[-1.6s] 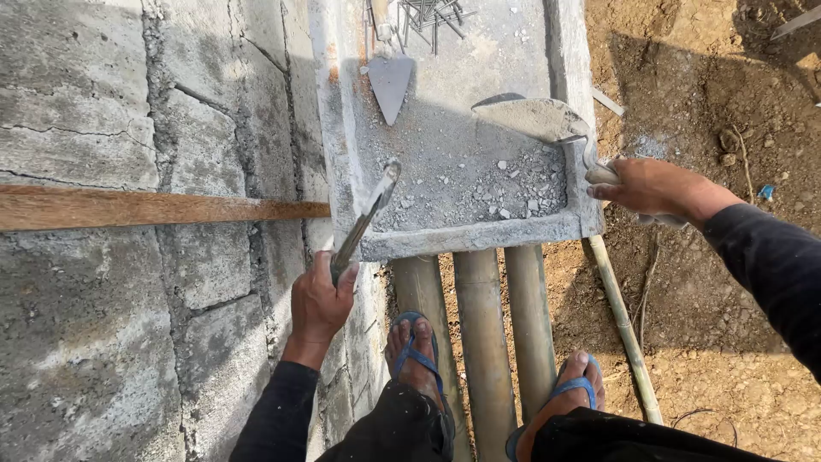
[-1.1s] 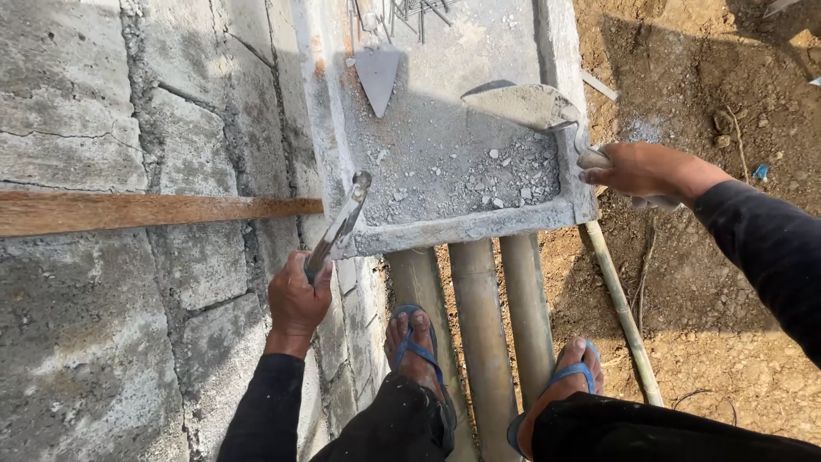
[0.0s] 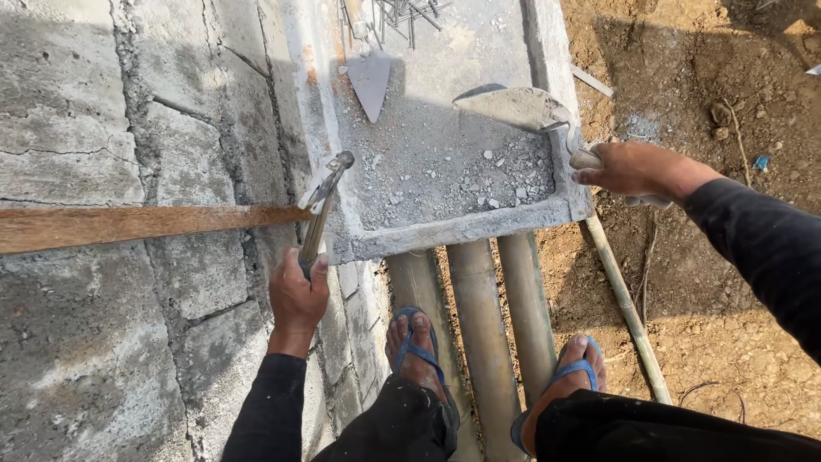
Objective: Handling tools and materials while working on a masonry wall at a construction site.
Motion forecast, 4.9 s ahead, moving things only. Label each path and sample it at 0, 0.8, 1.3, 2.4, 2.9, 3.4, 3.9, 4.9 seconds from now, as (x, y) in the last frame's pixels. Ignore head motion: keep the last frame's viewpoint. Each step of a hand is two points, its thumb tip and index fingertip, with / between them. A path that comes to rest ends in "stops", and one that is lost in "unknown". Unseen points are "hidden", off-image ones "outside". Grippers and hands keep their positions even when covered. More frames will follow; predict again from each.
claw hammer with wooden handle: (319, 213) (321, 247) (338, 247) (335, 240) (342, 239) (347, 254) (352, 224) (318, 232)
large cement-coated trowel: (530, 110) (528, 108) (522, 110) (527, 112) (524, 112) (540, 135) (546, 106) (412, 119)
left hand: (325, 255)/(310, 253) (323, 285)/(304, 276) (330, 286)/(318, 291) (330, 285)/(317, 282) (341, 284)/(324, 278) (346, 295)/(332, 305) (351, 270)/(339, 277) (340, 277)/(340, 284)
right hand: (576, 178)/(597, 176) (576, 176)/(595, 176) (575, 175)/(595, 178) (578, 177)/(590, 180) (577, 180)/(592, 179) (616, 185)/(616, 164) (617, 166)/(619, 154) (463, 175)/(478, 162)

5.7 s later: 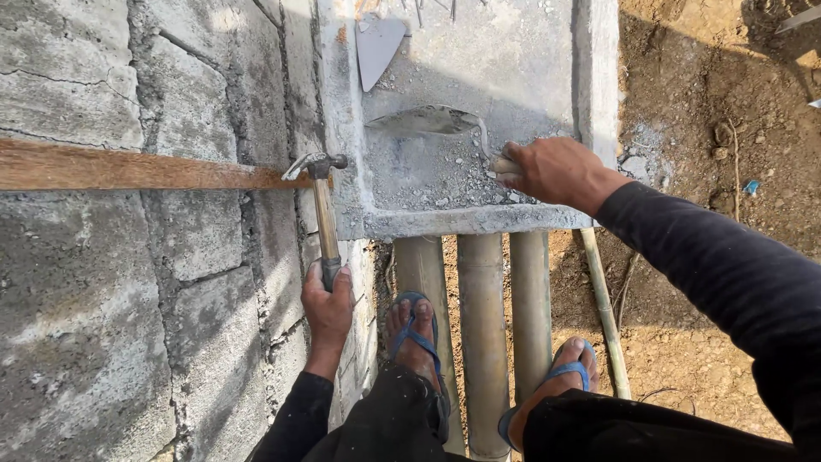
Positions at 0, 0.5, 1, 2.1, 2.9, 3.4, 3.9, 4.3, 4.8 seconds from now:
claw hammer with wooden handle: (325, 216) (331, 207) (324, 214) (342, 195) (337, 204) (351, 212) (379, 194) (475, 182) (478, 183)
large cement-coated trowel: (443, 122) (453, 149) (438, 156) (473, 132) (490, 129) (485, 131) (494, 94) (476, 84) (366, 175)
left hand: (344, 269)/(342, 272) (340, 260)/(325, 247) (338, 267)/(325, 257) (345, 255)/(332, 254) (347, 250)/(337, 253) (345, 254)/(331, 254) (377, 252)/(361, 237) (472, 247)/(454, 206) (418, 243)/(423, 242)
right hand: (503, 184)/(517, 169) (518, 197)/(535, 175) (517, 188)/(521, 161) (569, 146)/(573, 114) (575, 159)/(574, 127) (573, 162)/(578, 132) (548, 184)/(555, 186) (510, 196)/(519, 197) (448, 308)/(435, 249)

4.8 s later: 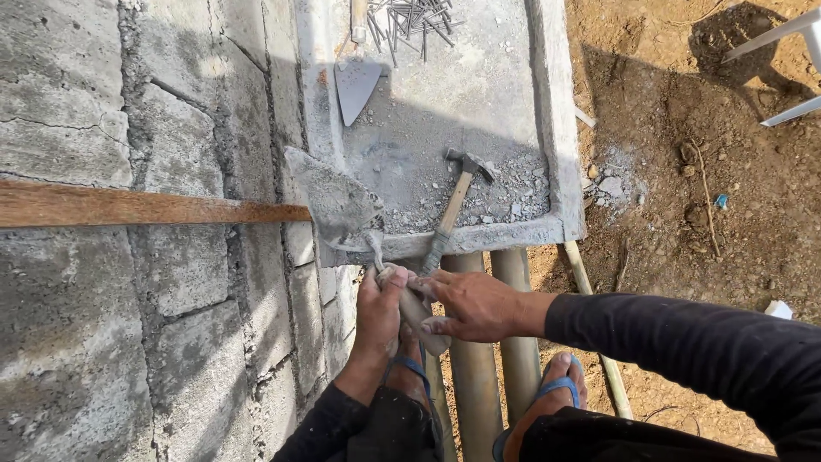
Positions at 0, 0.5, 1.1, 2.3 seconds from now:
large cement-coated trowel: (344, 208) (370, 199) (373, 190) (353, 187)
left hand: (396, 270)/(402, 269) (379, 234)/(392, 236) (411, 283)/(383, 260) (406, 262)/(376, 250)
right hand: (426, 330)/(412, 275) (470, 283)/(477, 266) (477, 285)/(475, 264) (654, 148)/(659, 120)

